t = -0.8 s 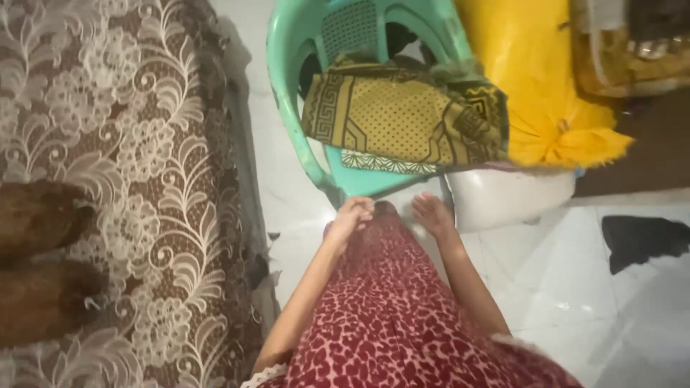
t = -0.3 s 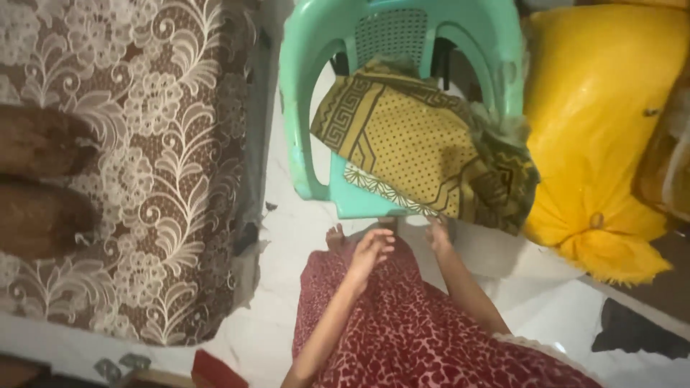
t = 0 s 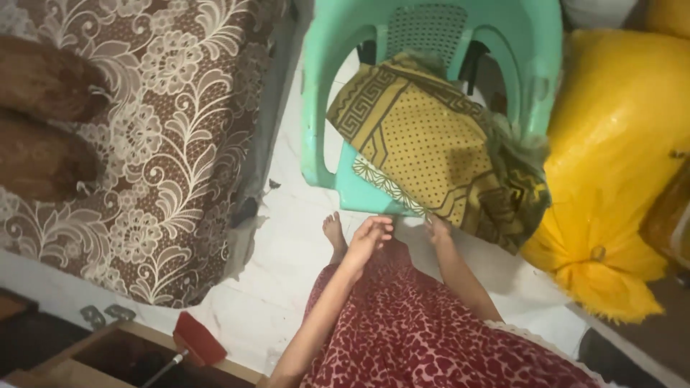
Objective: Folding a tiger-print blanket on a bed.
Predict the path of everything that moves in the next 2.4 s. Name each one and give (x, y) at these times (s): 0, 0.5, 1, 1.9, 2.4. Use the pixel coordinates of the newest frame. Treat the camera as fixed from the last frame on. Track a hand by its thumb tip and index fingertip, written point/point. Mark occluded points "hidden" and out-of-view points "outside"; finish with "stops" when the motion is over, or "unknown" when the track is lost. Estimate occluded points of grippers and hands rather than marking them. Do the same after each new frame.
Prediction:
folded green and white patterned sheet: (383, 182) (383, 182) (299, 158) (183, 366) (150, 386)
left hand: (380, 231)/(388, 223) (333, 201)/(336, 193) (308, 172)/(316, 166) (232, 361)/(229, 347) (183, 387)/(181, 383)
right hand: (430, 207)/(436, 202) (384, 162)/(386, 158) (341, 137)/(345, 139) (188, 326)/(188, 326) (159, 319)/(180, 326)

